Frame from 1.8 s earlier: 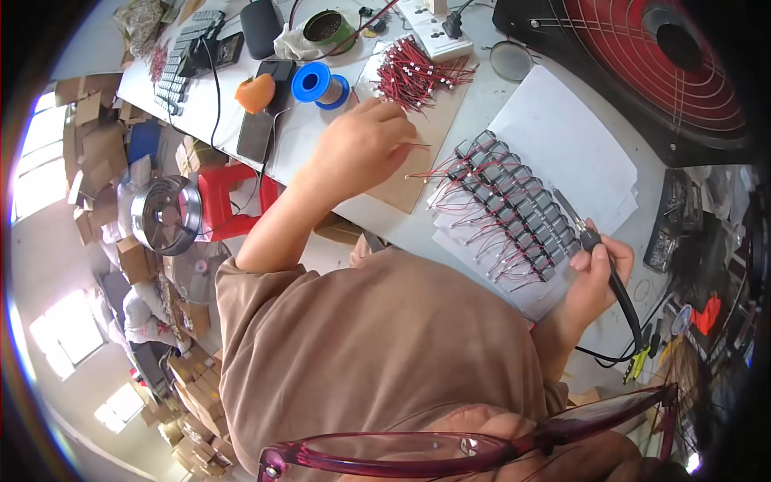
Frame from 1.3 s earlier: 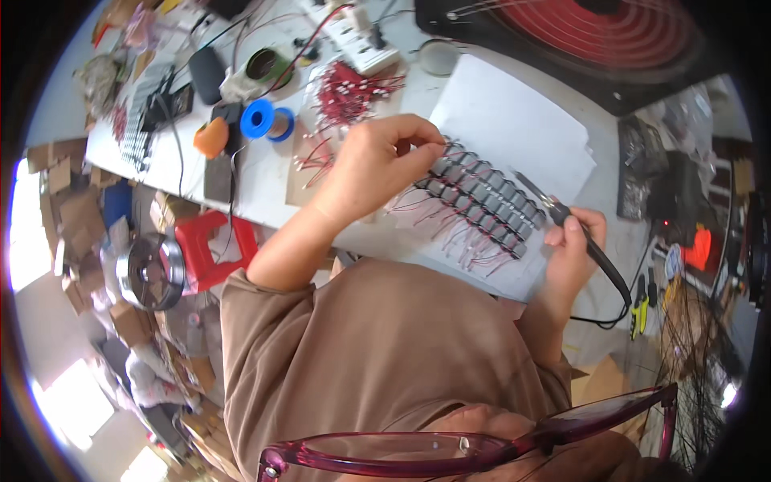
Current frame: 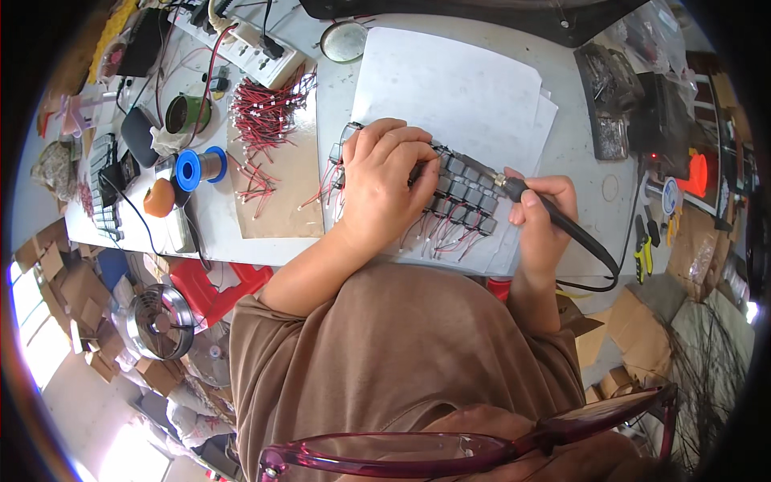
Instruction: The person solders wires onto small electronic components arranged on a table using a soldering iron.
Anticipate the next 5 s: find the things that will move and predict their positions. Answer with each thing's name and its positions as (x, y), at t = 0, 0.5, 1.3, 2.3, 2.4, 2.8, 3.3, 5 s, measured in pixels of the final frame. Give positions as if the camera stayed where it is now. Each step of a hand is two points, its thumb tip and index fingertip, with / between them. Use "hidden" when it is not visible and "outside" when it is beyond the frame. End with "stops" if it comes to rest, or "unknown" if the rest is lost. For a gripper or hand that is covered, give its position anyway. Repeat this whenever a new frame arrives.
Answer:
right hand: (527, 189)/(532, 184) (526, 197)/(527, 187) (529, 194)/(531, 187) (520, 186)/(527, 178) (518, 185)/(524, 177) (519, 184)/(521, 176) (513, 183)/(520, 178) (522, 186)/(523, 178)

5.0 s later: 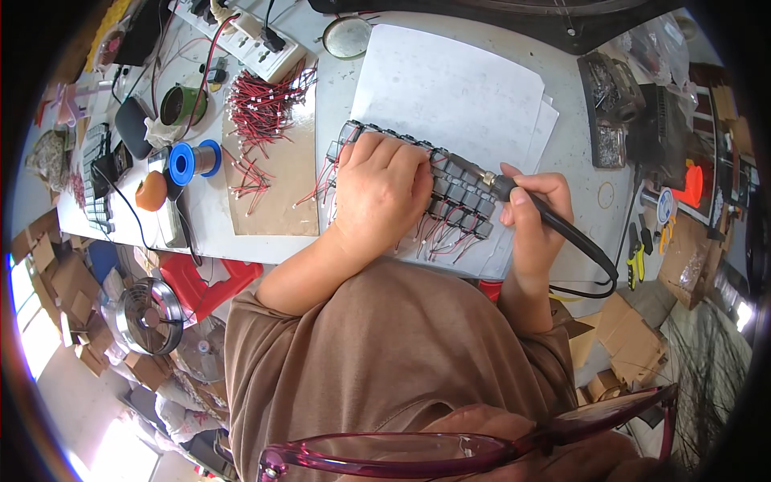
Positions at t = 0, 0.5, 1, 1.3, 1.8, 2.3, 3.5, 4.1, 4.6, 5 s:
black soldering iron: (511, 192) (520, 190) (543, 186) (549, 196) (532, 203) (524, 208) (529, 210) (524, 210) (521, 212) (527, 209)
red and black connector wire: hidden hidden (255, 201) (262, 192) (416, 179) hidden hidden hidden hidden hidden
left hand: (422, 167)/(425, 158) (416, 172)/(419, 156) (261, 202)/(257, 196) (266, 202)/(263, 195) (431, 174)/(434, 168) (432, 172)/(434, 166) (434, 169)/(434, 164) (444, 175)/(446, 168) stops
right hand: (519, 191)/(521, 183) (530, 188)/(532, 184) (556, 188)/(552, 179) (563, 198)/(560, 188) (540, 201)/(543, 199) (532, 205)/(538, 200) (536, 208)/(542, 203) (529, 209)/(537, 204) (530, 214)/(533, 207) (534, 209)/(540, 202)

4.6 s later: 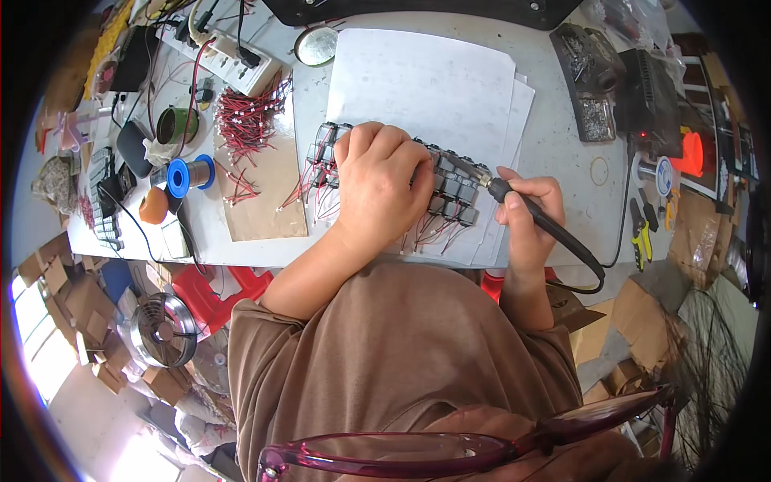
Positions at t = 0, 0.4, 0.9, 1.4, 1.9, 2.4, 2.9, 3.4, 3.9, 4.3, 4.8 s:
black soldering iron: (505, 194) (512, 191) (514, 185) (492, 170) (488, 170) (482, 168) (493, 170) (492, 169) (518, 163) (535, 177) (508, 176)
red and black connector wire: hidden hidden hidden hidden hidden hidden hidden hidden (293, 197) (293, 165) (378, 151)
left hand: (425, 165)/(424, 160) (425, 164)/(423, 158) (406, 152)/(406, 145) (401, 153)/(398, 147) (402, 153)/(401, 147) (403, 152)/(400, 148) (406, 152)/(401, 151) (400, 157)/(399, 149) (290, 198)/(290, 185) (286, 178)/(285, 167) (371, 162)/(375, 152)
right hand: (515, 196)/(517, 187) (519, 190)/(525, 182) (523, 185)/(528, 176) (500, 168)/(504, 159) (491, 166)/(497, 157) (486, 165)/(492, 157) (502, 167)/(504, 162) (500, 168)/(504, 159) (530, 161)/(529, 153) (545, 178)/(543, 167) (500, 171)/(503, 164)

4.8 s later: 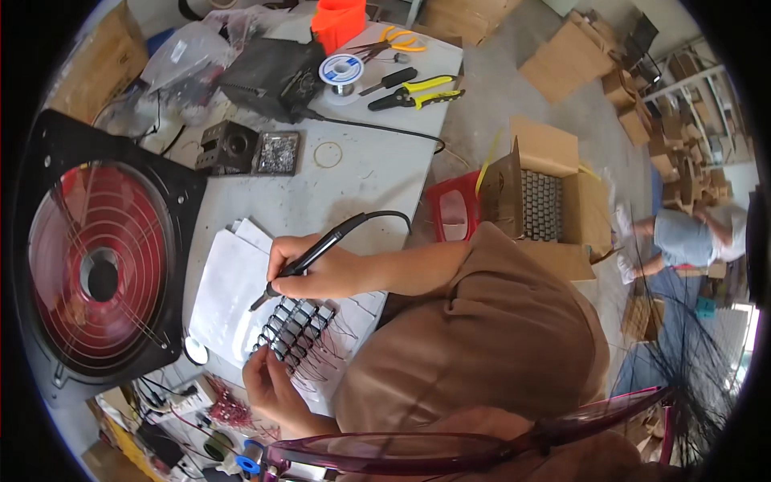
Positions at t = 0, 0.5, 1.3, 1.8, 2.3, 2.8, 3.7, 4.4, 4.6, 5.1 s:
black soldering iron: (287, 276) (314, 248) (322, 257) (323, 256) (320, 253) (324, 249) (303, 262) (305, 253) (304, 252) (309, 226)
red and black connector wire: (266, 347) (279, 317) hidden hidden hidden hidden hidden hidden hidden hidden
left hand: (271, 355)/(266, 349) (281, 323)/(278, 323) (291, 311)/(282, 313) (290, 311)/(282, 311) (289, 310)/(282, 310) (290, 310)/(282, 313) (287, 316)/(281, 317) (288, 313)/(282, 315) (287, 318)/(279, 321) (275, 431)/(270, 430)
right hand: (279, 286)/(278, 278) (312, 243)/(308, 236) (323, 251)/(317, 244) (323, 252)/(318, 245) (319, 248)/(315, 240) (323, 242)/(318, 238) (300, 256)/(298, 252) (306, 246)/(302, 243) (299, 244)/(298, 240) (306, 218)/(302, 214)

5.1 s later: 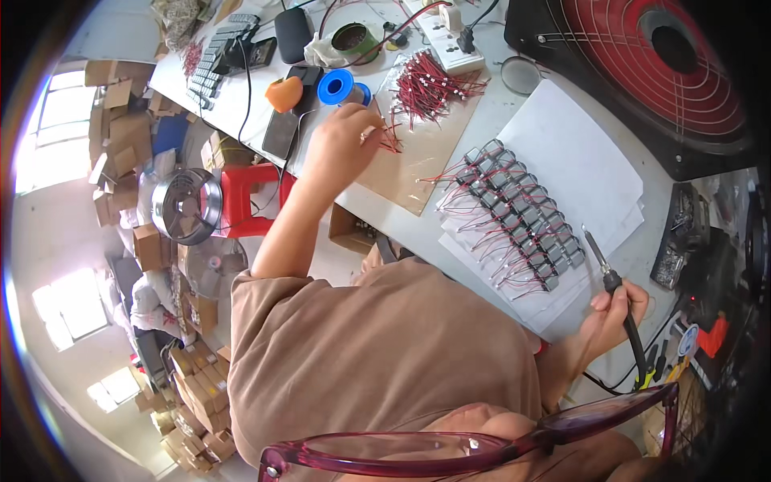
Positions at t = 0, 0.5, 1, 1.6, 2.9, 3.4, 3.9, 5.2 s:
black soldering iron: (614, 286) (613, 287) (612, 294) (599, 306) (606, 307) (598, 302) (599, 302) (600, 291)
red and black connector wire: hidden (400, 136) (489, 172) hidden hidden hidden hidden hidden
left hand: (380, 134)/(382, 127) (393, 129)/(399, 121) (481, 175)/(481, 169) (553, 248)/(557, 244) stops
right hand: (624, 290)/(625, 283) (623, 292)/(621, 287) (617, 297)/(621, 292) (605, 306)/(609, 307) (613, 313)/(616, 306) (602, 303)/(609, 301) (603, 304)/(609, 302) (607, 291)/(611, 292)

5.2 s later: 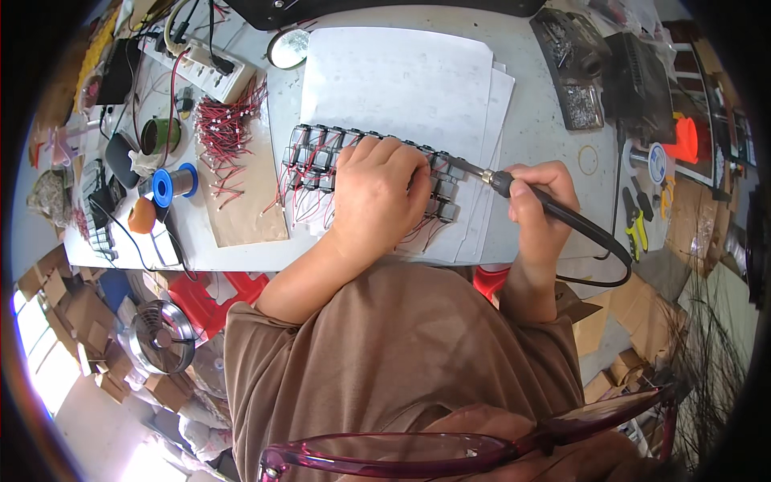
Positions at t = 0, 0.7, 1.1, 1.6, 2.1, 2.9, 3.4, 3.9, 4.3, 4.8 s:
black soldering iron: (510, 187) (515, 186) (522, 188) (546, 189) (544, 174) (540, 202) (537, 205) (528, 208) stops
red and black connector wire: hidden hidden hidden hidden (230, 179) (450, 174) (451, 162) stops
left hand: (420, 170)/(421, 166) (420, 168)/(423, 165) (424, 167)/(425, 163) (252, 169)/(253, 160) (228, 185)/(227, 177) (444, 180)/(445, 176) (444, 169)/(446, 163) (451, 173)/(450, 173) stops
right hand: (516, 181)/(523, 179) (522, 182)/(528, 178) (530, 185)/(533, 181) (559, 185)/(557, 180) (555, 174)/(556, 167) (549, 201)/(553, 196) (544, 205)/(548, 196) (533, 207)/(541, 200) stops

